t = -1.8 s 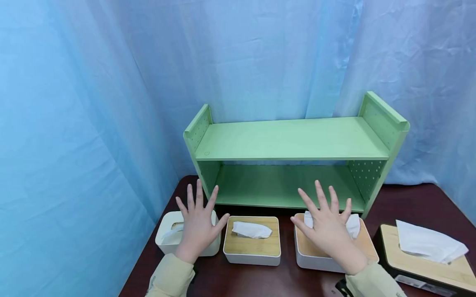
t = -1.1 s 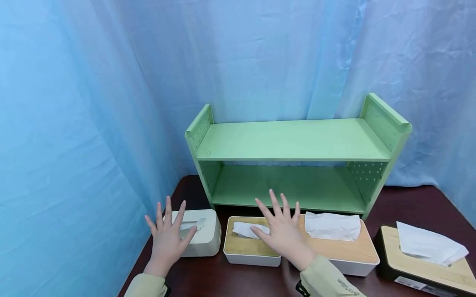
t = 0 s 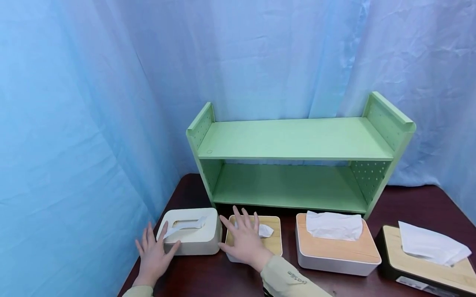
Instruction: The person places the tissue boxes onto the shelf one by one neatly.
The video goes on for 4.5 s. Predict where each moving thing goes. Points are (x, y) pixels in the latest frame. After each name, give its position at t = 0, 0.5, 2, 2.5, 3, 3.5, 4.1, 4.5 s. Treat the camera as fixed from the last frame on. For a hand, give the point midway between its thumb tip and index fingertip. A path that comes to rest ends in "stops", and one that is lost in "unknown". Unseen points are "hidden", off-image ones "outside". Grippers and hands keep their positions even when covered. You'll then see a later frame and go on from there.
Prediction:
cream plastic tissue box: (190, 231) (190, 231) (185, 225) (189, 214) (213, 210) (237, 204) (248, 195) (251, 178)
left hand: (179, 229) (179, 231) (174, 228) (176, 222) (197, 219) (218, 213) (226, 203) (227, 186)
right hand: (224, 227) (215, 234) (207, 238) (215, 223) (238, 217) (260, 213) (270, 206) (276, 189)

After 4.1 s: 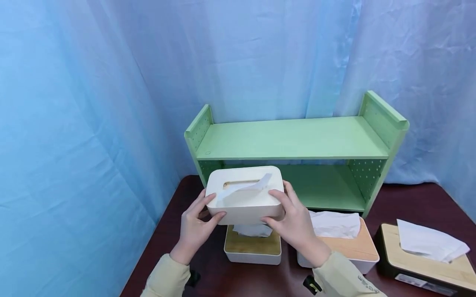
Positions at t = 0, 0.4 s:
cream plastic tissue box: (245, 195) (248, 178)
left hand: (225, 203) (225, 186)
right hand: (268, 205) (272, 189)

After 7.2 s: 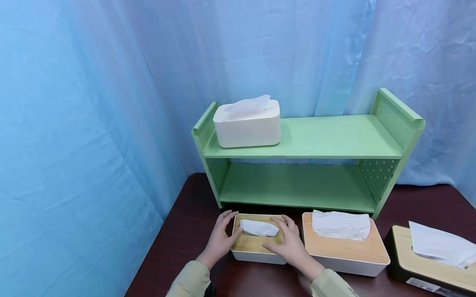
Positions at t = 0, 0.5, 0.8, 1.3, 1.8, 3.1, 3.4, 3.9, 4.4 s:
white tissue box with yellow bamboo lid: (259, 238) (259, 238) (259, 238) (259, 238) (259, 238) (253, 221) (260, 214) (274, 205) (297, 193)
left hand: (245, 219) (250, 233) (250, 236) (250, 237) (249, 237) (241, 223) (246, 218) (258, 209) (278, 198)
right hand: (270, 230) (270, 237) (272, 239) (272, 240) (272, 240) (268, 222) (277, 217) (294, 207) (318, 195)

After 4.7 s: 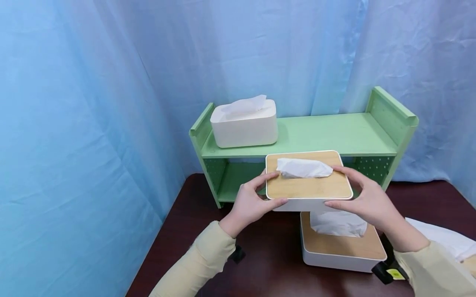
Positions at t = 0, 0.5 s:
white tissue box with yellow bamboo lid: (308, 180) (318, 167)
left hand: (285, 186) (294, 173)
right hand: (331, 182) (342, 169)

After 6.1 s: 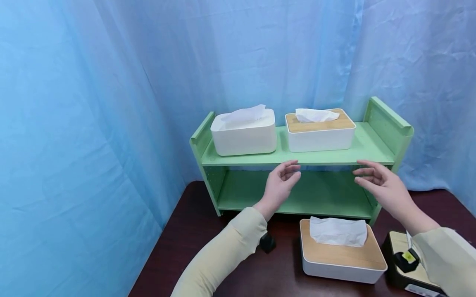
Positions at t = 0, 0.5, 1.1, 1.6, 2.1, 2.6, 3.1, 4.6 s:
white tissue box with peach wooden lid: (342, 250) (342, 250) (342, 250) (342, 250) (342, 250) (342, 250) (341, 249) (330, 247)
left hand: (303, 166) (303, 189) (304, 209) (305, 219) (310, 231) (319, 243) (320, 248) (310, 245)
right hand: (358, 168) (356, 193) (357, 214) (361, 227) (368, 233) (366, 237) (362, 243) (350, 244)

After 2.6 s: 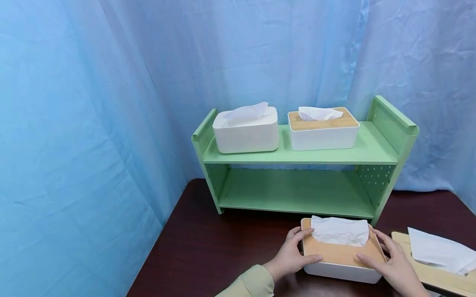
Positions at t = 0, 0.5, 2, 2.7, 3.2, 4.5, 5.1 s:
white tissue box with peach wooden lid: (343, 249) (343, 249) (331, 246) (299, 243) (278, 240) (253, 211) (252, 203)
left hand: (321, 242) (321, 247) (311, 244) (283, 242) (264, 239) (239, 214) (240, 202)
right hand: (368, 236) (363, 243) (352, 243) (320, 244) (300, 241) (273, 211) (272, 201)

